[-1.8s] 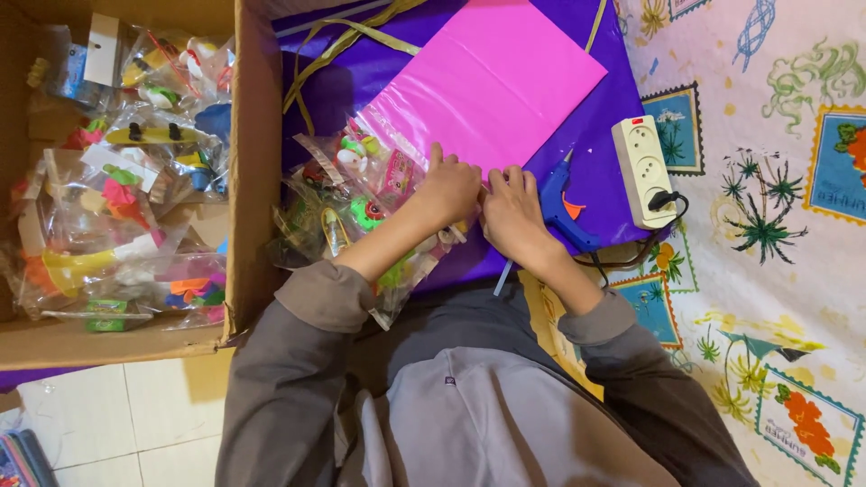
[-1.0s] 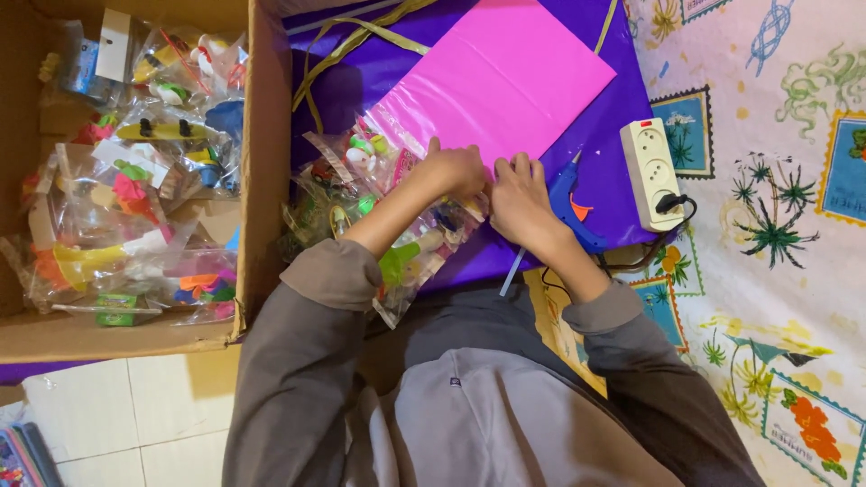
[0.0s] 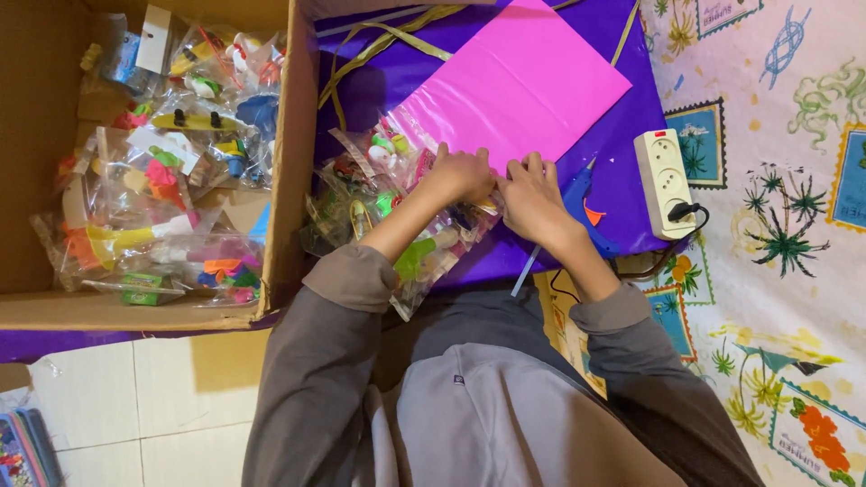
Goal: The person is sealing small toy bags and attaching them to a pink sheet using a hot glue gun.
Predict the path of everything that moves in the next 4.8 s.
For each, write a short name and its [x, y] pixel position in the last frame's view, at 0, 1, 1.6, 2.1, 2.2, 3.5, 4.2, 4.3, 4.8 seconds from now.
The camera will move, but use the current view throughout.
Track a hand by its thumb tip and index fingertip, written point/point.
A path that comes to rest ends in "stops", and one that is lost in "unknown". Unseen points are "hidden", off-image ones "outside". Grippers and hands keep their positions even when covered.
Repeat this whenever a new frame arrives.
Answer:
clear bag with pink and orange toys: [162, 180] [162, 180] [162, 180] [162, 180] [160, 190] [173, 196] [302, 159] [333, 154] [412, 157]
left hand: [492, 179]/[480, 163] [310, 221]/[308, 205] [96, 250]/[100, 257] [112, 236]/[107, 226] [117, 234]/[107, 225] [16, 220]/[23, 202] [187, 119]/[223, 96] [241, 106]/[279, 93] [352, 78]/[380, 67]
right hand: [507, 196]/[504, 191] [394, 194]/[386, 185] [143, 202]/[142, 196] [119, 199]/[81, 193] [112, 197]/[50, 196] [83, 171]/[34, 159] [257, 134]/[223, 114] [296, 131]/[273, 112] [412, 139]/[415, 91]

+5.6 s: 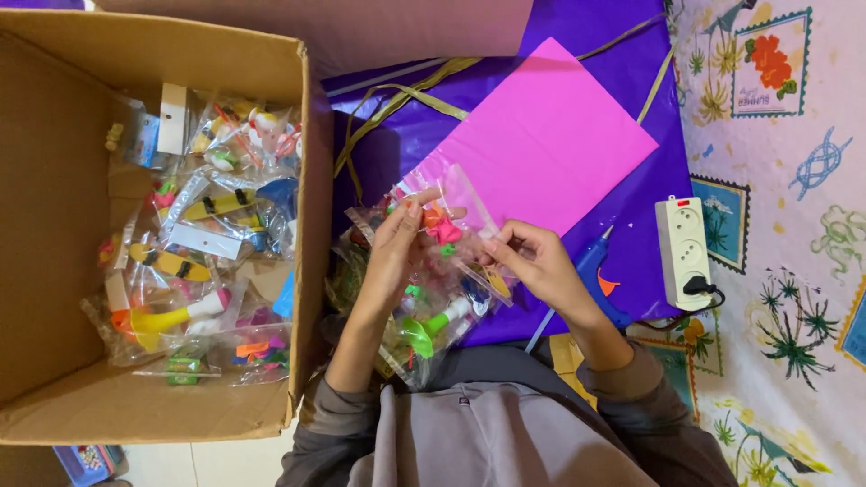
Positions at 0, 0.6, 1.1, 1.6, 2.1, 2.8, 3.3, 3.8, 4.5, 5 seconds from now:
blue hot glue gun: [593, 268] [593, 268] [581, 261] [536, 236] [504, 210] [497, 211] stops
clear bag with pink and orange toys: [445, 227] [472, 268] [429, 232] [422, 248] [435, 251] stops
left hand: [413, 204]/[436, 189] [490, 231]/[491, 232] [427, 177]/[437, 182] [429, 195]/[441, 187] [444, 212]/[450, 198] [447, 211]/[450, 201] stops
right hand: [485, 247]/[489, 256] [539, 290]/[540, 273] [596, 302]/[603, 262] [545, 263]/[548, 237] [505, 226]/[510, 215] [492, 225]/[503, 214] [491, 224]/[505, 216] stops

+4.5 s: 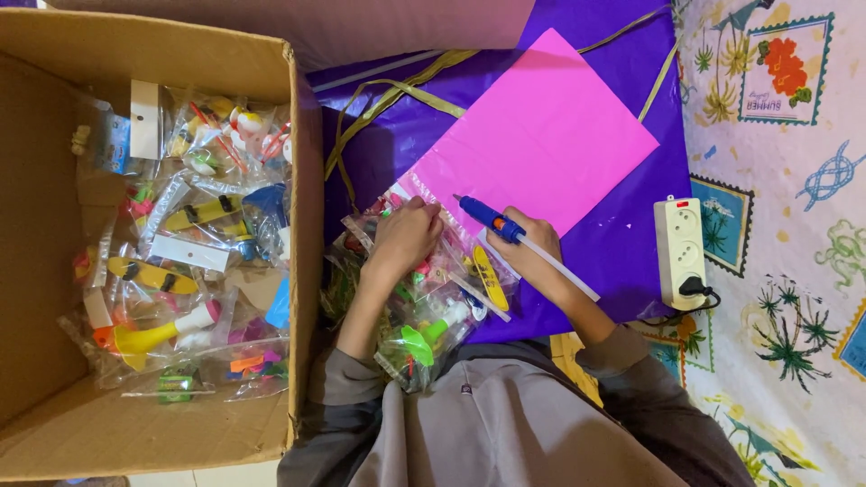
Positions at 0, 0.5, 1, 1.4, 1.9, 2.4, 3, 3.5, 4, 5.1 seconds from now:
blue hot glue gun: [490, 218] [493, 219] [495, 221] [495, 222] [496, 221] [505, 218] [514, 199] [500, 201] stops
clear bag with pink and orange toys: [429, 258] [430, 258] [431, 259] [430, 259] [430, 259] [428, 255] [448, 246] stops
left hand: [437, 219]/[440, 214] [438, 218]/[441, 213] [439, 219]/[441, 213] [438, 219]/[439, 216] [438, 219]/[441, 215] [436, 208]/[443, 201] [456, 203]/[457, 175] [452, 208]/[458, 193] [453, 210]/[458, 198] [458, 211]/[460, 200]
right hand: [487, 234]/[505, 232] [489, 233]/[506, 234] [491, 236]/[508, 236] [491, 237]/[510, 238] [493, 236]/[511, 238] [502, 234]/[519, 233] [490, 236]/[497, 223] stops

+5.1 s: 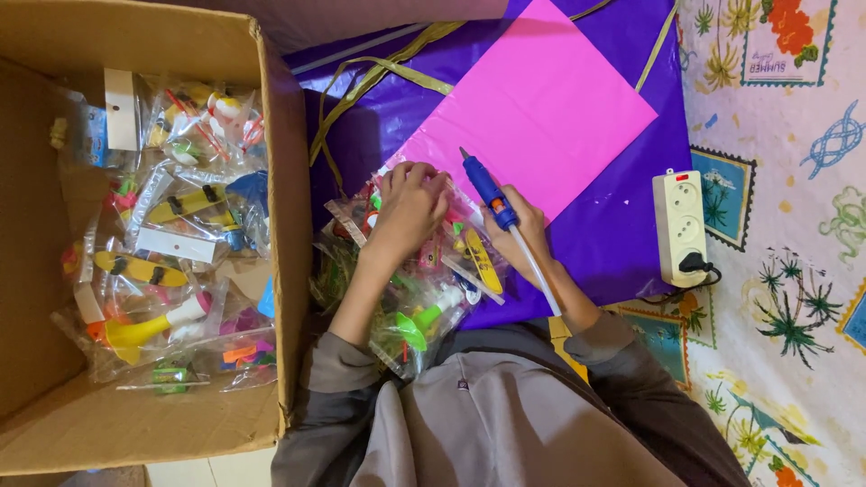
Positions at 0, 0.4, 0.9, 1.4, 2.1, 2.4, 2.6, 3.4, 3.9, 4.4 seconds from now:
blue hot glue gun: [489, 189] [508, 189] [543, 220] [522, 227] [493, 214] [493, 214] [493, 213] [495, 217] [512, 213] [532, 221]
left hand: [445, 196]/[448, 183] [457, 206]/[450, 191] [464, 225]/[453, 195] [443, 192]/[446, 194] [441, 187]/[444, 196] [442, 186]/[444, 198] [443, 186]/[444, 201] [445, 188]/[446, 201] [450, 201]/[450, 197] [453, 225]/[448, 194]
right hand: [485, 214]/[490, 202] [498, 212]/[497, 204] [529, 238]/[532, 237] [518, 244]/[527, 241] [487, 230]/[503, 225] [490, 229]/[505, 224] [491, 230]/[506, 225] [493, 232]/[510, 229] [511, 236]/[526, 229] [526, 242]/[538, 231]

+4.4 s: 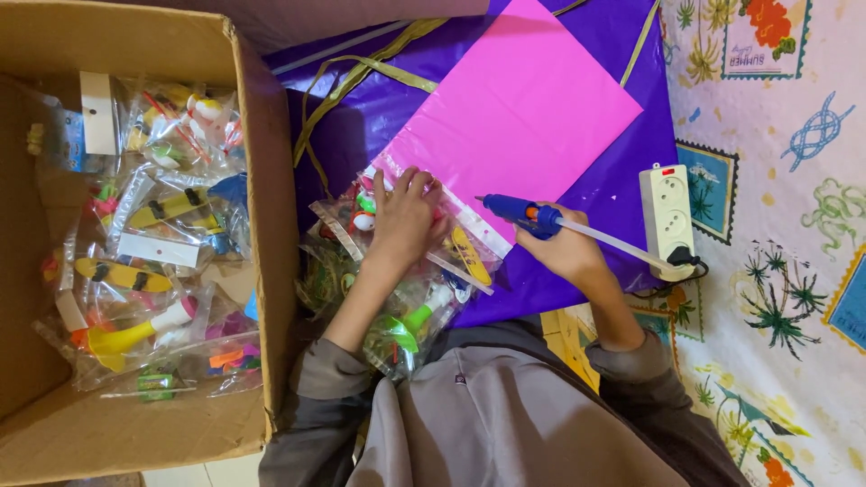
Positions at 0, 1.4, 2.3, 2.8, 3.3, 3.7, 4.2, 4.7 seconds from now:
blue hot glue gun: [521, 214] [502, 223] [491, 217] [493, 218] [496, 218] [505, 219] [524, 221] [531, 217]
left hand: [443, 220]/[437, 190] [441, 197]/[442, 200] [438, 197]/[441, 201] [438, 197]/[442, 200] [438, 198]/[443, 199] [442, 206]/[447, 199] [445, 217]/[448, 204] [447, 216]/[450, 202]
right hand: [515, 235]/[527, 224] [498, 241]/[510, 237] [489, 233]/[503, 228] [490, 232]/[505, 230] [495, 234]/[509, 231] [502, 239]/[516, 230] [518, 240]/[529, 231] [523, 236]/[531, 229]

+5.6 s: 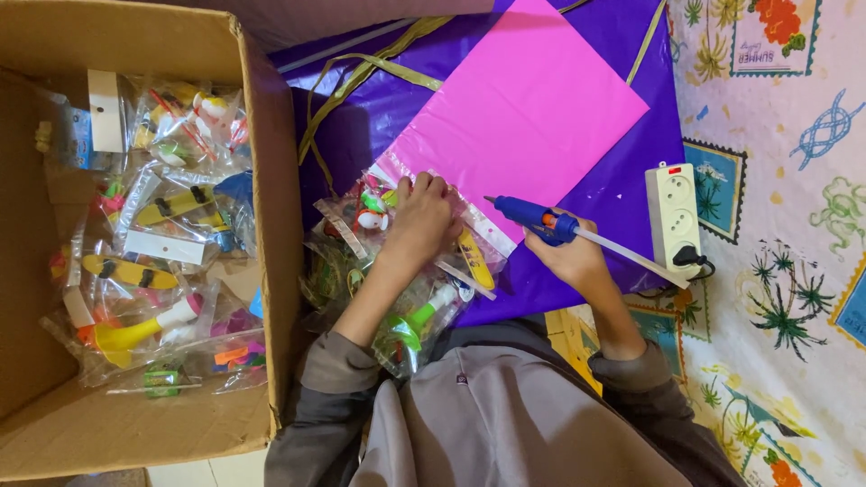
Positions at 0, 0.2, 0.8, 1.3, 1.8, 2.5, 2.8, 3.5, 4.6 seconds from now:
blue hot glue gun: [536, 218] [536, 218] [535, 221] [505, 226] [497, 225] [500, 227] [503, 227] [527, 225] [533, 227]
left hand: [459, 225]/[450, 201] [456, 221]/[449, 197] [460, 206]/[452, 196] [454, 196]/[450, 197] [452, 197]/[450, 196] [452, 197]/[450, 196] [453, 196]/[451, 196] [457, 215]/[453, 198] [460, 219]/[459, 209]
right hand: [525, 237]/[536, 232] [526, 237]/[535, 232] [527, 240]/[535, 236] [499, 241]/[514, 238] [493, 240]/[509, 238] [498, 239]/[514, 238] [501, 241]/[516, 240] [519, 246]/[532, 229] [524, 245]/[534, 241]

